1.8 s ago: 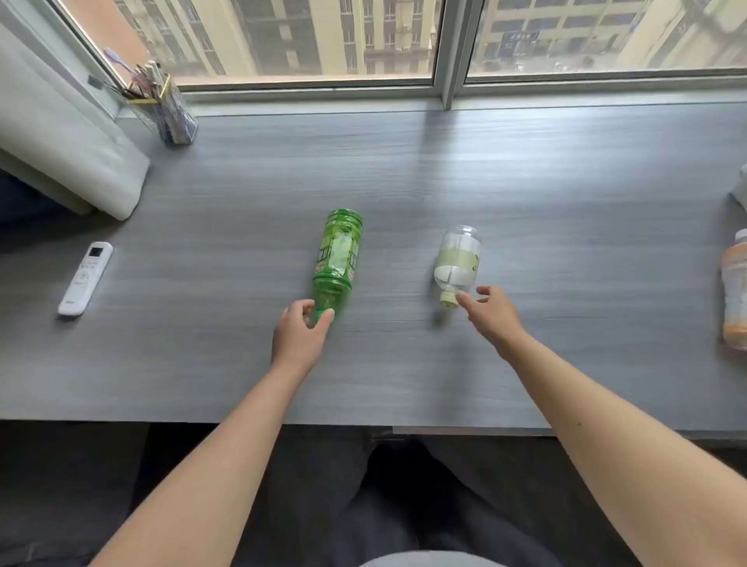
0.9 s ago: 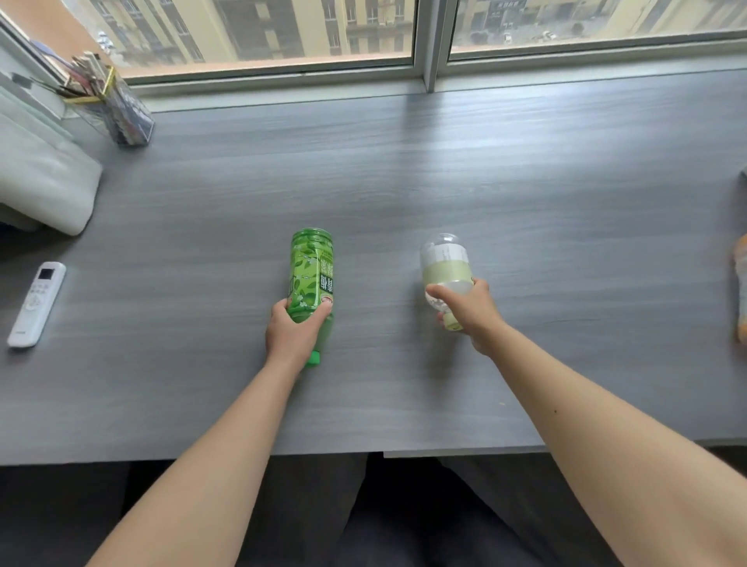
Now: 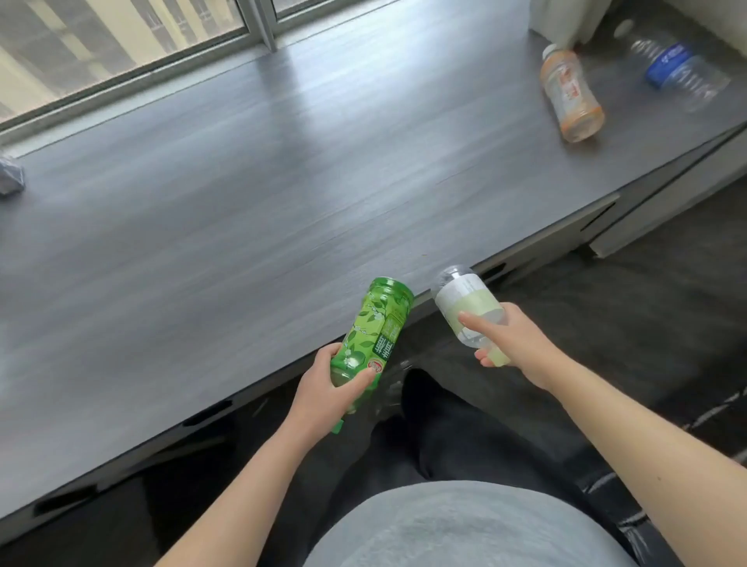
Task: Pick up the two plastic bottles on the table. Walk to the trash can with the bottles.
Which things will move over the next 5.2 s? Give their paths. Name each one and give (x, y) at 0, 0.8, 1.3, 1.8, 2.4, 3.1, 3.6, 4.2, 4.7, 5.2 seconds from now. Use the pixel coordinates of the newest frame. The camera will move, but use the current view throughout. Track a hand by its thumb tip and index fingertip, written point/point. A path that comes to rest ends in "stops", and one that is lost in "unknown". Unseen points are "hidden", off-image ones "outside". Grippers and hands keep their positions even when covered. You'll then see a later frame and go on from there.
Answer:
green plastic bottle: (366, 343) (459, 381) (568, 308) (713, 256) outside outside outside outside outside outside
clear bottle with pale green label: (469, 311) (709, 530) outside outside outside outside outside outside outside outside
left hand: (373, 368)/(351, 345) (458, 399)/(425, 369) (562, 328)/(529, 304) (707, 274)/(663, 252) outside outside outside outside outside outside
right hand: (457, 314)/(475, 310) (679, 518)/(687, 531) outside outside outside outside outside outside outside outside

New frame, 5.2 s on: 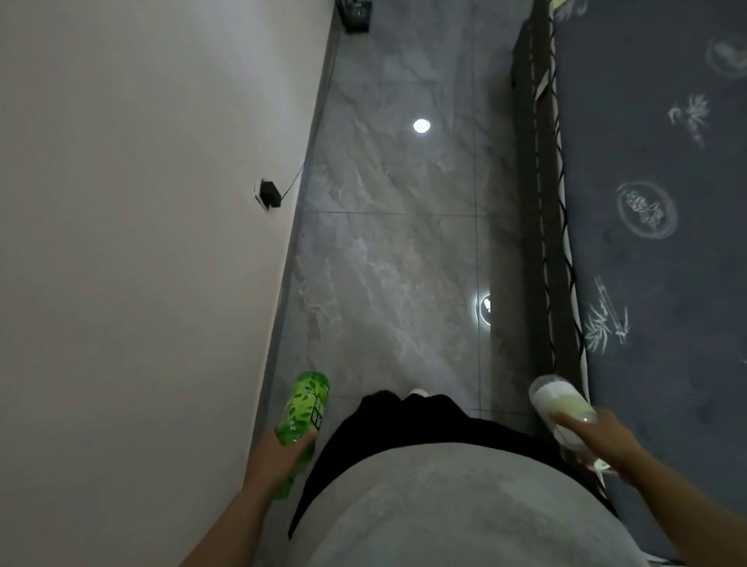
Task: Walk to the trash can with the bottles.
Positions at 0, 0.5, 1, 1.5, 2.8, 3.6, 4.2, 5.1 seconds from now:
green plastic bottle: (299, 421) (299, 289) (355, 133) (352, 103) outside outside outside outside
clear bottle with pale green label: (565, 415) (534, 288) (561, 192) (545, 53) outside outside outside outside
left hand: (317, 432)/(298, 436) (312, 293)/(291, 309) (366, 139)/(345, 150) (354, 97)/(339, 116) outside outside outside outside
right hand: (549, 418)/(577, 416) (520, 290)/(546, 304) (546, 198)/(568, 219) (534, 57)/(557, 77) outside outside outside outside

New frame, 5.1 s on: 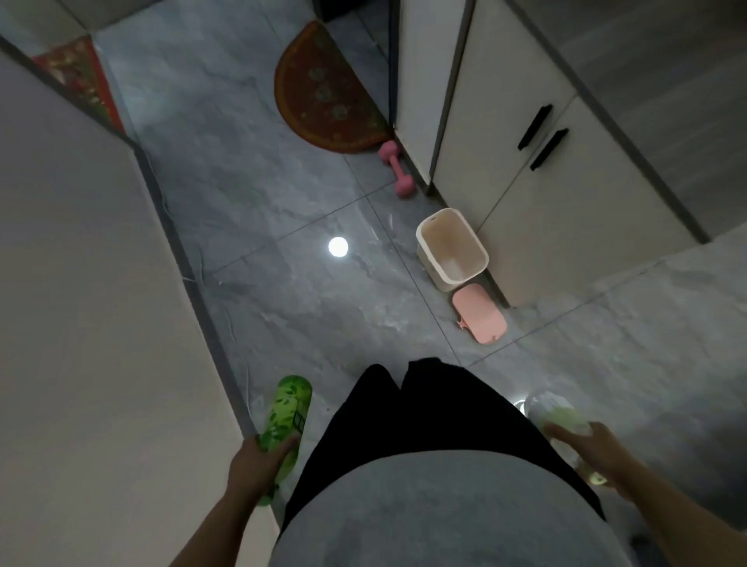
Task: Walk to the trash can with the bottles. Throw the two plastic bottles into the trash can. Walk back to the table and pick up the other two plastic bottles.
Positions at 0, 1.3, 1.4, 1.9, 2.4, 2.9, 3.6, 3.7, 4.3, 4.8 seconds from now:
green plastic bottle: (284, 427) (380, 188) (399, 197) (442, 234) (448, 237) (450, 250) (452, 258) stops
clear bottle with pale green label: (561, 429) (442, 258) (441, 258) (455, 261) (443, 259) stops
left hand: (302, 431)/(275, 448) (381, 189)/(372, 186) (399, 198)/(392, 191) (443, 237)/(439, 223) (445, 240)/(447, 226) (444, 251)/(454, 236) (444, 248)/(446, 245) (446, 242)/(444, 243) (425, 231)/(413, 231) (406, 225)/(394, 230)
right hand: (546, 433)/(563, 448) (434, 237)/(449, 255) (432, 240)/(445, 258) (442, 250)/(467, 264) (437, 255)/(455, 257) (453, 265)/(459, 268) (451, 261)/(453, 260) (452, 260)/(451, 259) (439, 281)/(433, 280) (420, 324)/(412, 321)

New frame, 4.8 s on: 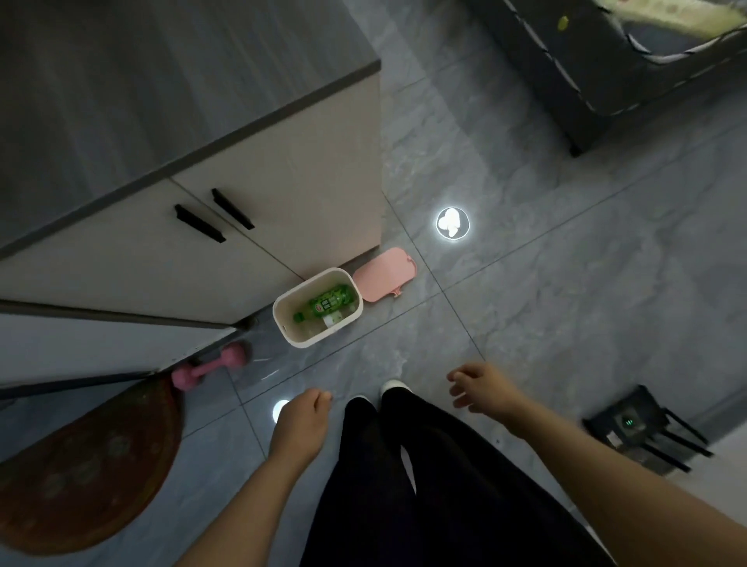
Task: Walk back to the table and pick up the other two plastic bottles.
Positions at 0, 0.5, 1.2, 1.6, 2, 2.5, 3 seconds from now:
left hand: (324, 392)/(327, 407) (316, 417)/(323, 435) (426, 361)/(431, 384) (482, 283)/(490, 298) (649, 174)/(631, 194) outside outside
right hand: (457, 376)/(448, 382) (519, 462)/(506, 472) (718, 539)/(698, 538) outside outside outside outside

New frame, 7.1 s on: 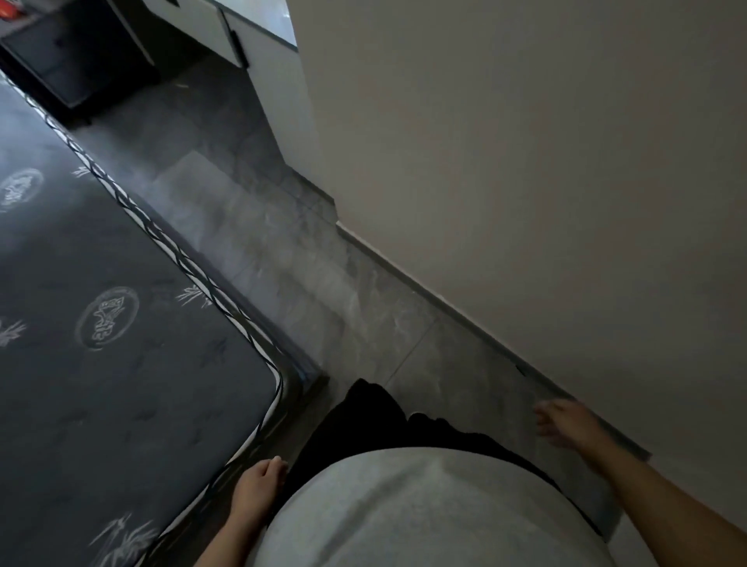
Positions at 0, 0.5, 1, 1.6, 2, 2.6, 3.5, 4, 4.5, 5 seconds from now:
clear bottle with blue label: hidden outside outside outside outside outside outside outside (319, 1) (319, 14)
left hand: (277, 459)/(292, 474) (231, 351)/(245, 360) (192, 267)/(207, 276) (121, 207)/(134, 209) (93, 141)/(103, 143) (78, 97)/(87, 101) outside outside outside outside
right hand: (541, 411)/(531, 419) (461, 296)/(464, 312) (370, 176)/(372, 189) (294, 122)/(291, 128) (271, 98)/(272, 110) (234, 57)/(228, 62) (257, 27)/(254, 31) outside outside outside

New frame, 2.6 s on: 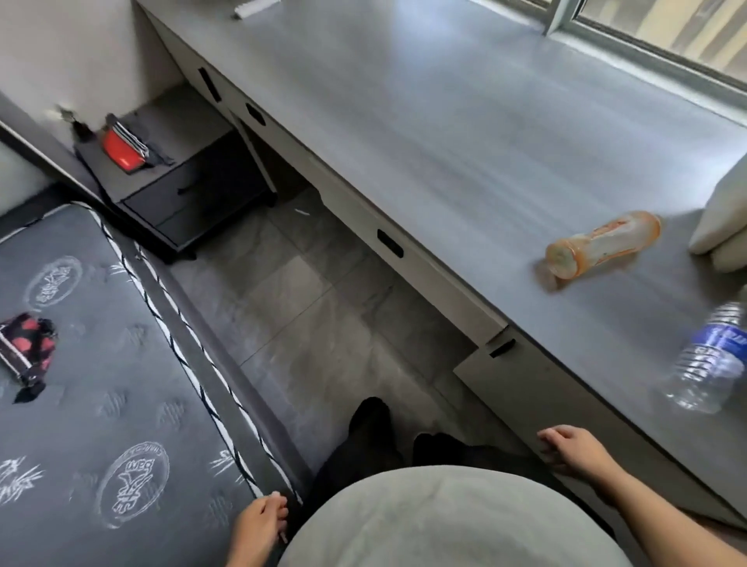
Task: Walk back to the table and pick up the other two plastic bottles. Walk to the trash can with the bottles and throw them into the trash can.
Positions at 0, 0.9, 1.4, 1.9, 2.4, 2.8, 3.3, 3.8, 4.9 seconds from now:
bottle with orange label: (605, 244) (605, 244) (609, 241) (584, 251) (558, 262) (552, 279) (477, 317) (427, 358) (477, 429)
clear bottle with blue label: (717, 354) (717, 354) (730, 343) (716, 351) (697, 358) (678, 371) (578, 421) outside outside
left hand: (278, 496)/(291, 504) (479, 278)/(481, 291) (614, 253)/(590, 223) (577, 265)/(571, 241) (559, 275)/(550, 250) (564, 288)/(551, 268) (475, 325)/(481, 302) (412, 368)/(428, 348) (473, 447)/(490, 420)
right hand: (547, 437)/(538, 447) (631, 433)/(613, 427) (704, 347)/(697, 344) (698, 335)/outside (673, 347)/(737, 365) (674, 343)/(703, 366) (569, 387)/(595, 409) (468, 539)/outside outside

